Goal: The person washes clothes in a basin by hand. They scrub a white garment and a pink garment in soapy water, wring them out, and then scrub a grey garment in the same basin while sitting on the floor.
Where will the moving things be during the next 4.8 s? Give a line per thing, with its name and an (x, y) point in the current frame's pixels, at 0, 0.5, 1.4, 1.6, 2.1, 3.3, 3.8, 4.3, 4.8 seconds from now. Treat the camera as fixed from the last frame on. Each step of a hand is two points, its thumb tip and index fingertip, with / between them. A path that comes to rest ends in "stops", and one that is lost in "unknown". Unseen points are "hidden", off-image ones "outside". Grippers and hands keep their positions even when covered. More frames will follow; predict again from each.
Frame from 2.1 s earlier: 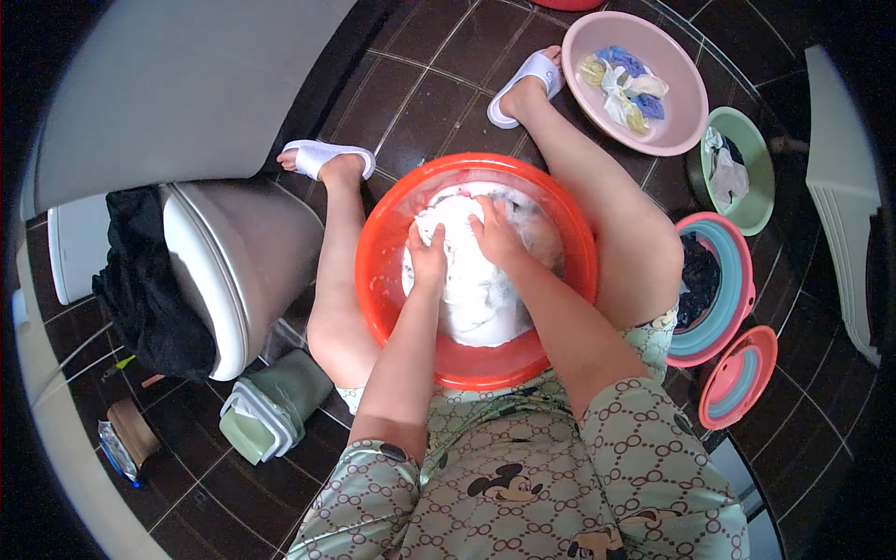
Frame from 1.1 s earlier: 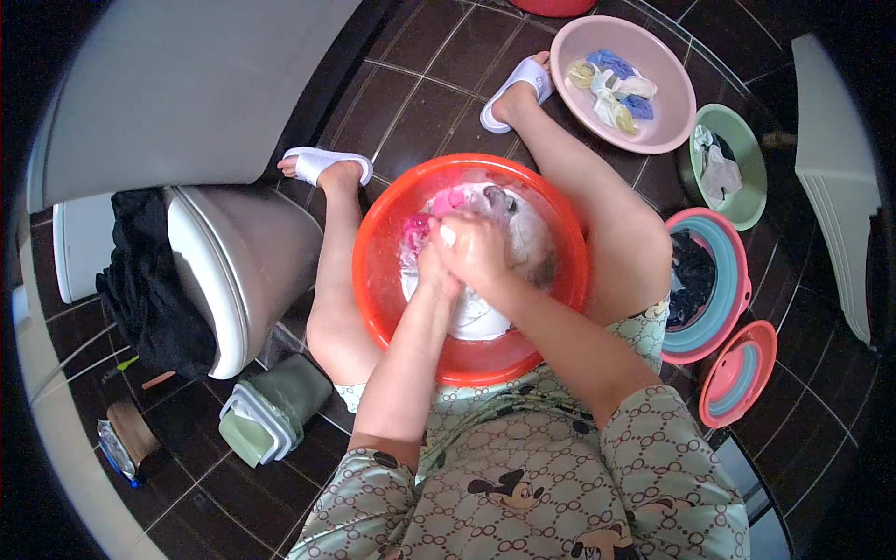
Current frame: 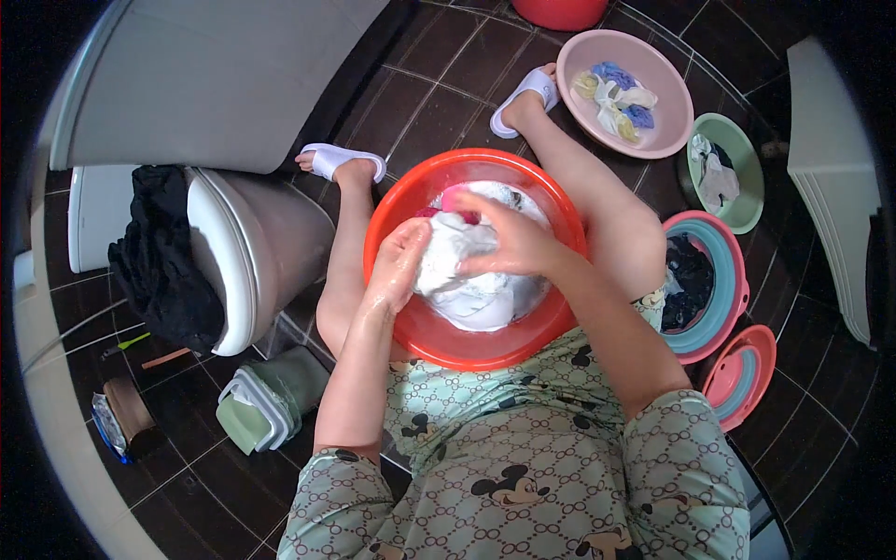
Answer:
white garment: (454, 252) (482, 227) (438, 238) (446, 240) (473, 233) (458, 227) (455, 233) (463, 225) (461, 225)
left hand: (421, 224)/(437, 222) (453, 270)/(445, 250) (393, 213)/(423, 207) (427, 204)/(447, 212) (434, 234)/(457, 227) (356, 217)/(392, 218) (364, 217)/(396, 216) (357, 217)/(398, 215) (469, 251)/(444, 213)
right hand: (467, 253)/(463, 202) (498, 185)/(490, 188) (445, 238)/(458, 212) (430, 240)/(445, 235) (432, 247)/(436, 241) (537, 179)/(504, 177) (525, 205)/(518, 185) (541, 191)/(538, 164) (479, 244)/(464, 203)

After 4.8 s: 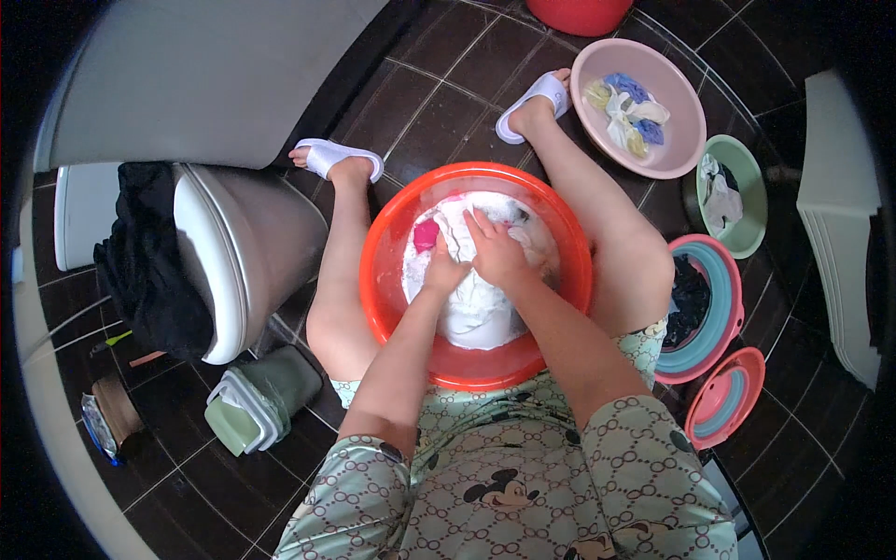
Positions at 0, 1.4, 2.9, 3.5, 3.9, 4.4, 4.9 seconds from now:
white garment: (459, 235) (461, 249) (464, 250) (435, 269) (462, 250) (457, 265) (459, 244)
left hand: (466, 261)/(441, 221) (399, 238)/(428, 227) (443, 239)/(433, 238) (424, 221)/(438, 220) (436, 224)/(460, 225) (420, 232)/(442, 224) (451, 250)/(431, 238)
right hand: (477, 257)/(464, 214) (508, 217)/(495, 197) (480, 251)/(477, 216) (433, 280)/(427, 260) (446, 250)/(454, 251) (465, 214)/(473, 226) (477, 249)/(475, 223)

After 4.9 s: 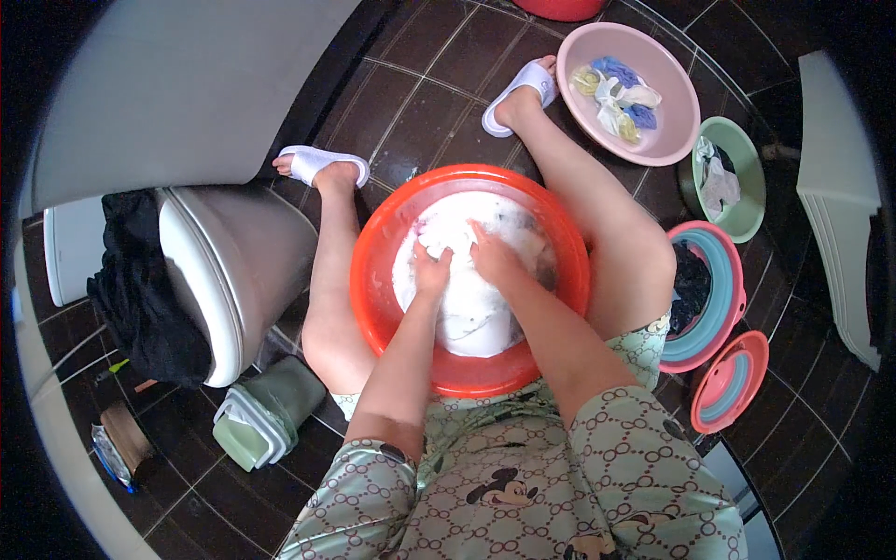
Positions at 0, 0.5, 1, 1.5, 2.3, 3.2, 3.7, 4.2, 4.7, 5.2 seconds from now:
white garment: (454, 244) (442, 250) (447, 258) (447, 270) (445, 286) (387, 274) (398, 276) (416, 287) (461, 249) (472, 243)
left hand: (446, 250)/(424, 238) (431, 235)/(438, 227) (431, 231)/(450, 231) (378, 259)/(383, 236) (350, 290)/(356, 245) (284, 281)/(289, 267) (317, 285)/(307, 262) (384, 294)/(378, 244) (426, 249)/(398, 227) (453, 244)/(449, 238)
right hand: (472, 248)/(468, 220) (442, 255)/(435, 243) (437, 246)/(442, 242) (497, 278)/(495, 240) (519, 294)/(521, 266) (472, 284)/(457, 245) (475, 253)/(474, 223) (445, 214)/(412, 228) (493, 260)/(485, 223) (478, 242)/(480, 215)

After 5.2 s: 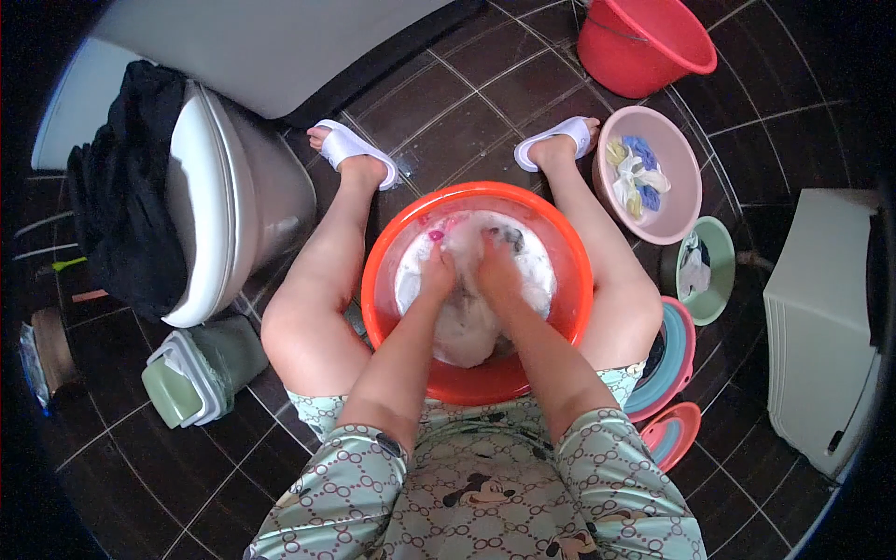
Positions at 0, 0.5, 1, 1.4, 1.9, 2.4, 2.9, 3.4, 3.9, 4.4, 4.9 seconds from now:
white garment: (466, 259) (480, 269) (487, 260) (482, 259) (469, 277) (479, 264) (477, 263) (476, 257) (475, 284) (477, 264) (478, 274)
left hand: (446, 254)/(443, 247) (466, 247)/(436, 232) (470, 228)/(479, 222) (451, 239)/(448, 235) (452, 263)/(438, 261) (444, 245)/(438, 247) (463, 236)/(475, 233) (449, 243)/(448, 235) (452, 258)/(435, 261) (452, 239)/(444, 239) (463, 227)/(473, 232)
right hand: (476, 259)/(484, 235) (490, 257)/(484, 241) (465, 263)/(472, 258) (494, 227)/(495, 230) (473, 261)/(479, 242) (473, 256)/(471, 242) (454, 262)/(465, 263) (484, 239)/(490, 231) (474, 263)/(472, 247) (459, 265)/(461, 254) (455, 267)/(465, 271)

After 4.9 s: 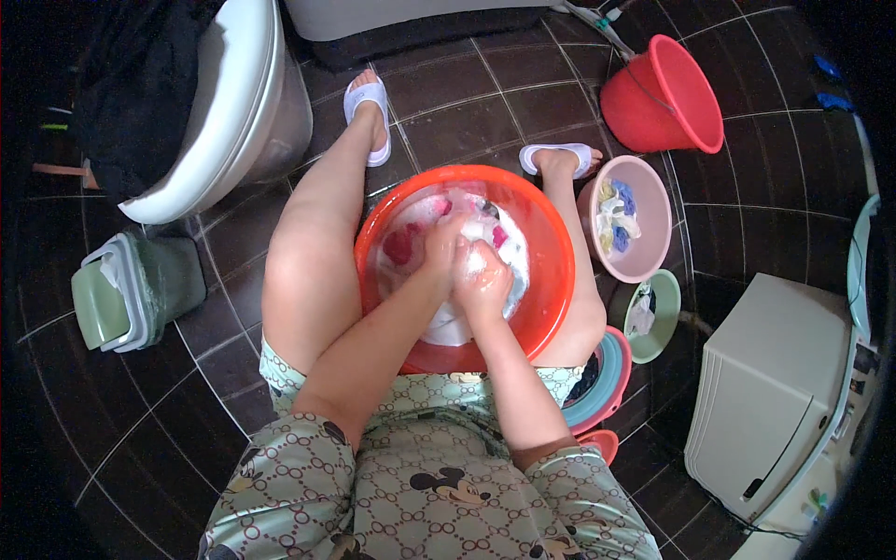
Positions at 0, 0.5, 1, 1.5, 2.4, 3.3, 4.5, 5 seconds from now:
white garment: (473, 259) (516, 269) (491, 289) (449, 281) (499, 265) (464, 262) (466, 263) (483, 271)
left hand: (467, 212)/(474, 220) (502, 230)/(523, 233) (456, 280)/(477, 281) (431, 250)/(436, 253) (481, 222)/(464, 220) (452, 219)/(462, 222) (468, 217)/(489, 222) (475, 234)/(485, 239)
right hand: (462, 244)/(467, 251) (533, 248)/(517, 250) (508, 287)/(495, 274) (461, 272)/(470, 244) (523, 254)/(522, 229) (470, 231)/(470, 235) (446, 285)/(459, 274) (498, 236)/(497, 243)

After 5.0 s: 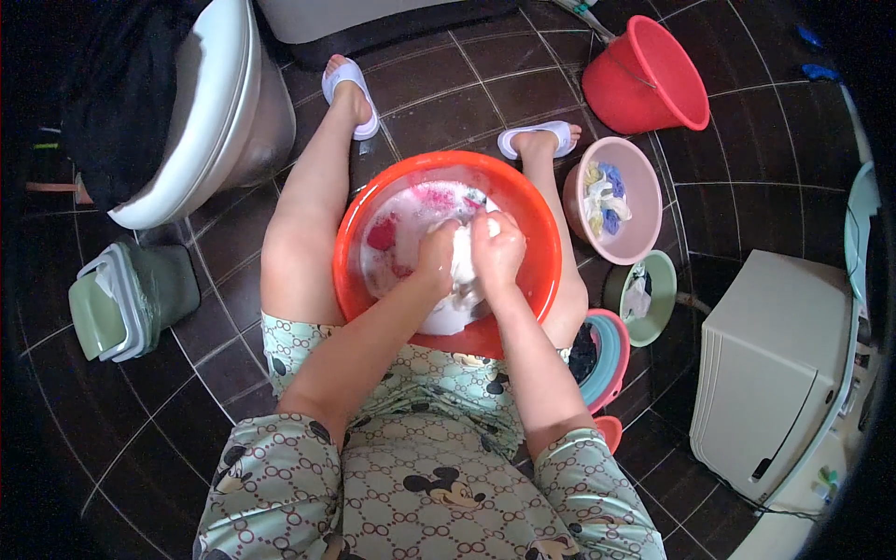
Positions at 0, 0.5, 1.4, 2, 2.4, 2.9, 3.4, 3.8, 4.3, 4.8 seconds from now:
white garment: (463, 258) (455, 245) (442, 249) (452, 254) (451, 241) (442, 270) (451, 234) (433, 260) (433, 212) (436, 233)
left hand: (454, 222)/(465, 225) (410, 204)/(426, 205) (440, 201)/(454, 206) (438, 218)/(447, 217) (433, 238)/(412, 201) (423, 238)/(416, 215) (420, 233)/(443, 262) (400, 212)/(466, 219) (448, 221)/(439, 198) (443, 192)/(430, 185)
right hand: (475, 221)/(476, 228) (500, 217)/(488, 237) (439, 268)/(434, 250) (467, 213)/(469, 222) (461, 248)/(471, 219) (456, 252)/(459, 249) (484, 212)/(480, 193) (466, 262)/(449, 238) (420, 280)/(467, 235) (432, 245)/(423, 236)

